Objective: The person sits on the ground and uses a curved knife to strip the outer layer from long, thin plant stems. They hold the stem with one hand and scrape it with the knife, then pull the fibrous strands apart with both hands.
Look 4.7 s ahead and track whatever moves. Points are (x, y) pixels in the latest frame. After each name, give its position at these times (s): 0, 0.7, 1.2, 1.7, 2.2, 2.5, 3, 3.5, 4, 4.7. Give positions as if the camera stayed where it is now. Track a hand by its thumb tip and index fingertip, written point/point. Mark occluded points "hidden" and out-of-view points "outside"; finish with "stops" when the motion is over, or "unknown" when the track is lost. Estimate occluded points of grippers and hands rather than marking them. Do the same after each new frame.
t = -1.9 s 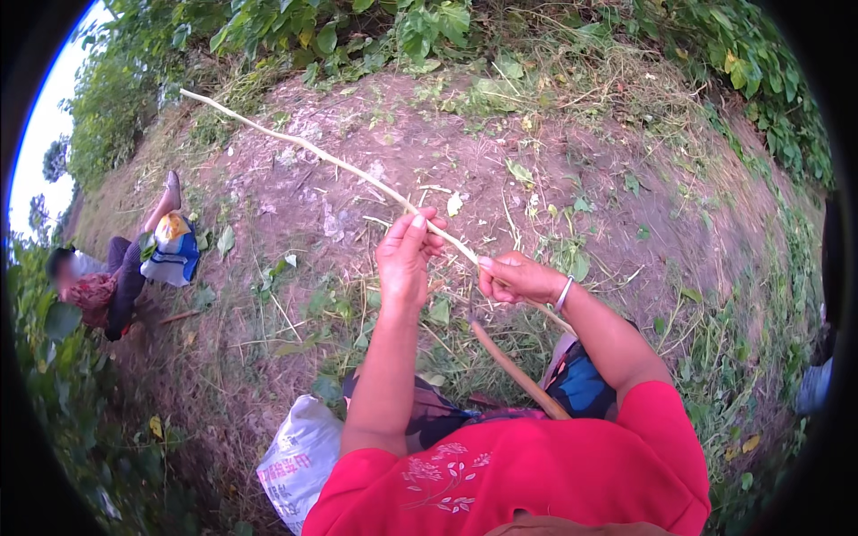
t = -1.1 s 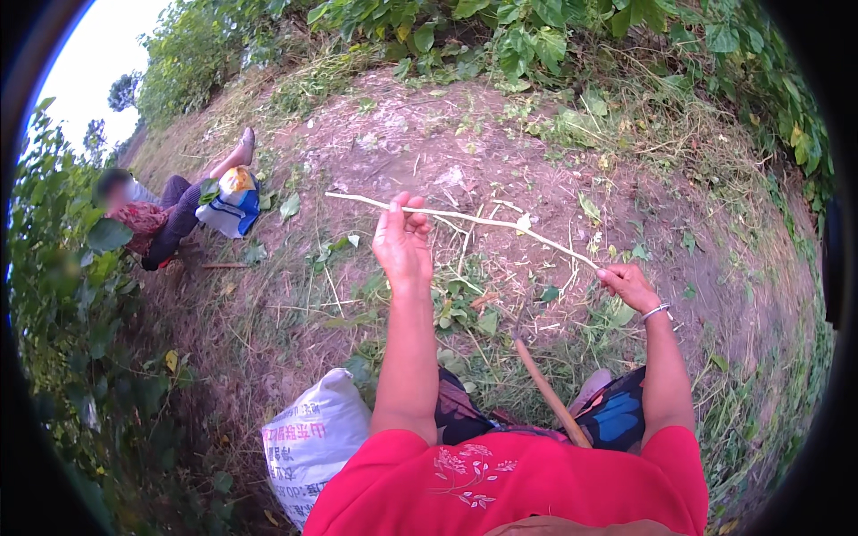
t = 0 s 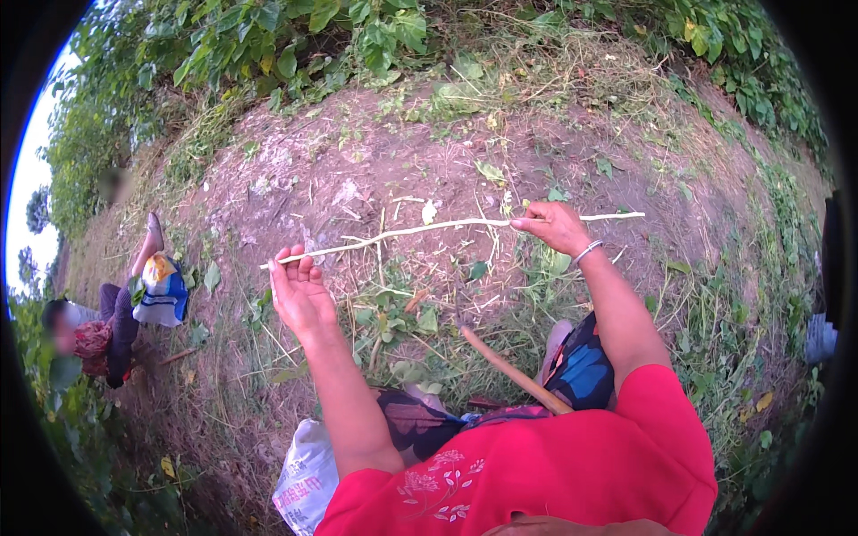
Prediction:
long thin pale peeled stem: (456, 222) (569, 169) (540, 149) (549, 147) (548, 146) (489, 115) (613, 108) (645, 206) (619, 208) (610, 228)
sickle with wooden handle: (504, 366) (504, 366) (504, 366) (504, 366) (504, 366) (504, 366) (504, 366) (515, 374) (502, 358) (446, 325)
left hand: (270, 265)/(284, 250) (476, 278)/(485, 281) (470, 270)/(483, 286) (461, 273)/(472, 293) (466, 276)/(474, 291) (450, 260)/(466, 269) (490, 304)/(485, 288) (524, 365)/(512, 384) (504, 349)/(509, 355) (470, 336)/(473, 340)
right hand: (516, 225)/(536, 230) (569, 164)/(553, 174) (527, 189)/(509, 184) (528, 199)/(511, 192) (527, 199)/(513, 192) (466, 267)/(440, 260) (595, 203)/(581, 204) (640, 332)/(634, 333) (629, 338)/(623, 338) (623, 344)/(619, 348)

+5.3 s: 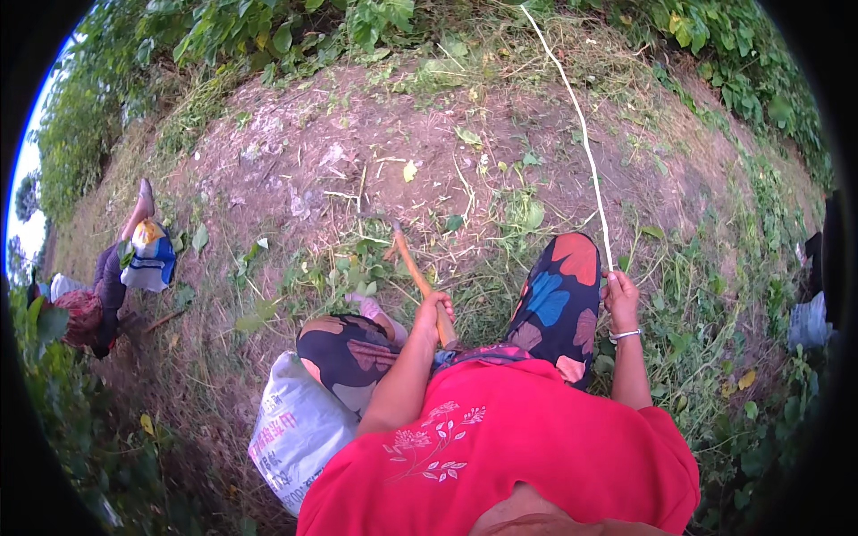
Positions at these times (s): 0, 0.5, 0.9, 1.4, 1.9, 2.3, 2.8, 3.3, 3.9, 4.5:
long thin pale peeled stem: (586, 138) (573, 229) (669, 137) (542, 244) (550, 242) (697, 182) (724, 188) (657, 261) (739, 250) (749, 256)
left hand: (443, 293)/(447, 298) (449, 301)/(448, 307) (445, 303)/(444, 310) (437, 313)/(435, 318) (441, 311)/(439, 317) (437, 310)/(436, 317) (436, 306)/(435, 314) (430, 307)/(428, 313) (435, 308)/(434, 312) (438, 306)/(437, 311)
right hand: (611, 273)/(603, 275) (587, 326)/(586, 328) (658, 233)/(650, 234) (573, 313)/(576, 321) (580, 311)/(583, 320) (636, 248)/(626, 249) (703, 247)/(688, 251) (631, 322)/(619, 329) (677, 318)/(662, 321) (695, 309)/(679, 310)

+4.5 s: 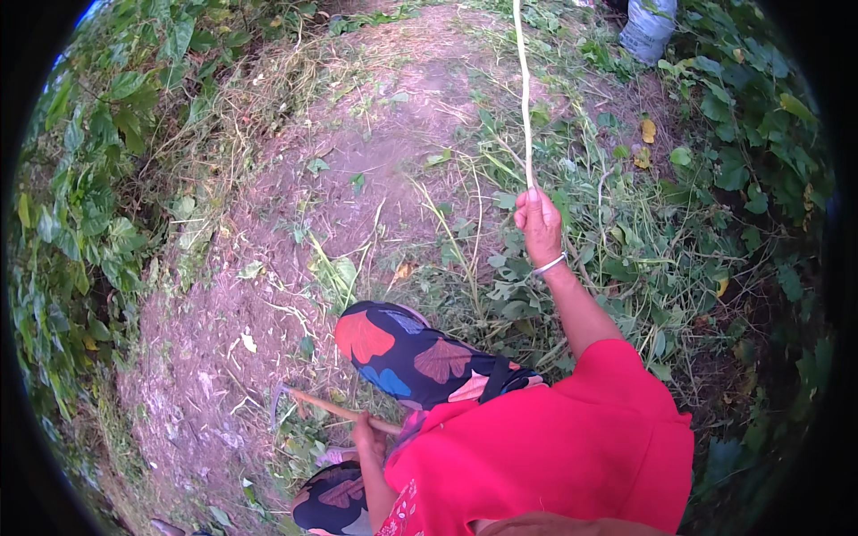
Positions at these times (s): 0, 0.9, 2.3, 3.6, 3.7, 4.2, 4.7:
long thin pale peeled stem: (526, 91) (463, 184) (466, 243) (374, 139) (357, 131) (208, 257) (178, 331)
sickle with wooden handle: (335, 409) (336, 409) (334, 404) (293, 404) (302, 402) (322, 400) (227, 421)
left hand: (364, 411)/(368, 414) (362, 409)/(366, 413) (361, 405)/(366, 407) (342, 411)/(335, 410) (346, 410)/(341, 408) (344, 394)/(347, 394) (237, 414)/(225, 404)
right hand: (527, 203)/(515, 218) (507, 265)/(500, 285) (504, 300)/(501, 316) (465, 259)/(465, 276) (456, 252)/(454, 268) (336, 304)/(340, 305) (282, 346)/(289, 348)

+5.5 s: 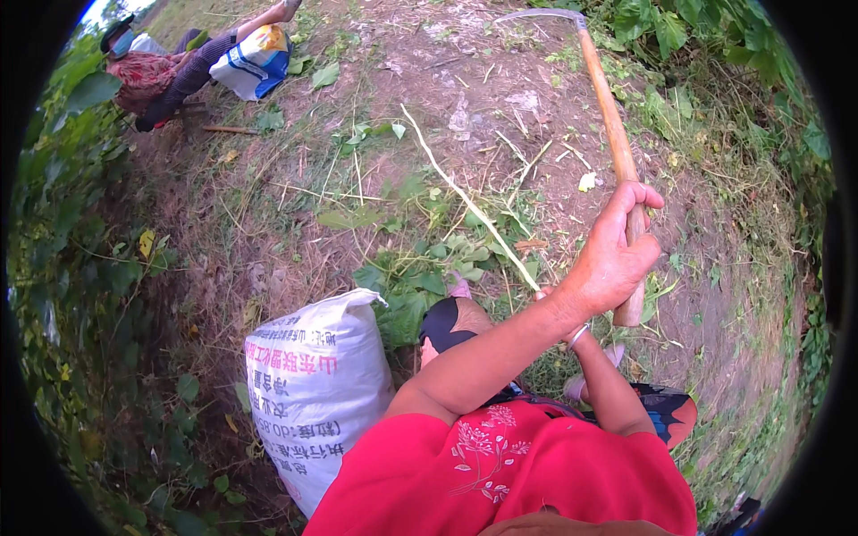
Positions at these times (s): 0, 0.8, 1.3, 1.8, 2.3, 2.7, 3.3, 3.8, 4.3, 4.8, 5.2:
long thin pale peeled stem: (468, 202) (471, 194) (411, 188) (423, 205) (414, 190) (410, 164) (476, 142) (517, 178) (536, 199) (697, 117) (521, 174)
sickle with wooden handle: (618, 141) (540, 124) (543, 122) (547, 132) (555, 131) (557, 132) (563, 131) (601, 136) (634, 157) (448, 129) (427, 152)
left hand: (650, 244)/(657, 204) (599, 216)/(594, 175) (601, 220)/(597, 182) (601, 223)/(598, 187) (605, 229)/(602, 192) (605, 233)/(602, 193) (602, 222)/(601, 185) (622, 224)/(625, 186) (644, 241)/(649, 203) (460, 131)/(454, 118) (413, 148)/(431, 140)
right hand: (543, 293)/(544, 292) (528, 285)/(522, 295) (466, 257)/(471, 264) (492, 288)/(499, 293) (475, 260)/(482, 264) (470, 246)/(476, 251) (528, 269)/(530, 271) (563, 318)/(564, 322) (569, 320)/(570, 326) (664, 198)/(652, 190) (552, 287)/(548, 296)

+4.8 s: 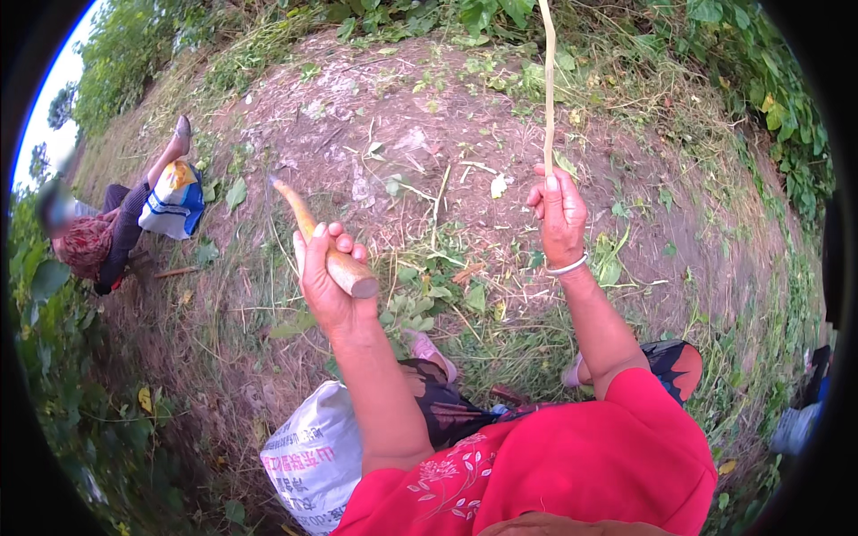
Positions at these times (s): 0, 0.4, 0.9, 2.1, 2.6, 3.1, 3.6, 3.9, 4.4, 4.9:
long thin pale peeled stem: (550, 78) (430, 213) (459, 224) (451, 201) (456, 224) (399, 90) (414, 84) (416, 199) (412, 168) (448, 140)
sickle with wooden handle: (311, 230) (308, 255) (311, 253) (307, 249) (309, 252) (310, 248) (317, 241) stops
left hand: (317, 231)/(315, 216) (293, 258)/(308, 242) (291, 254)/(322, 229) (300, 259)/(314, 245) (302, 254)/(323, 233) (307, 252)/(323, 237) (317, 251)/(327, 237) (318, 247)/(329, 233) (312, 246)/(325, 235) (308, 243)/(315, 238)
right hand: (551, 179)/(538, 177) (502, 302)/(503, 311) (506, 293)/(505, 302) (513, 297)/(509, 304) (525, 306)/(528, 314) (441, 198)/(442, 184) (450, 192)/(445, 185) (477, 266)/(475, 269) (499, 298)/(498, 294) (516, 285)/(514, 275)

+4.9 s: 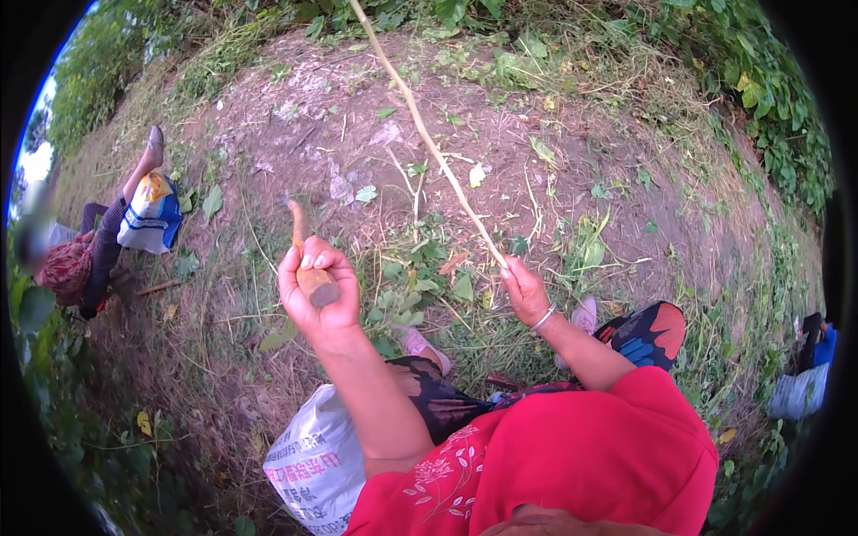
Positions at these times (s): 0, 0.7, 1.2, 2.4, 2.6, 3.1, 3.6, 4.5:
long thin pale peeled stem: (425, 134) (467, 223) (471, 225) (556, 218) (633, 133) (554, 184) (545, 190) (554, 191)
sickle with wooden handle: (303, 247) (313, 241) (326, 236) (363, 208) (378, 203) (400, 197) stops
left hand: (293, 247)/(300, 242) (300, 247)/(324, 211) (311, 240)/(326, 213) (348, 207)/(358, 201) (364, 207)/(370, 205) (389, 199)/(409, 185) (389, 199)/(411, 187) (382, 201)/(395, 198)
right hand: (503, 274)/(500, 264) (523, 295)/(524, 302) (523, 308)/(525, 316) (566, 291)/(562, 300) (615, 240)/(603, 246) (562, 262)/(555, 268) (560, 259)/(560, 263) (563, 259)/(564, 266)

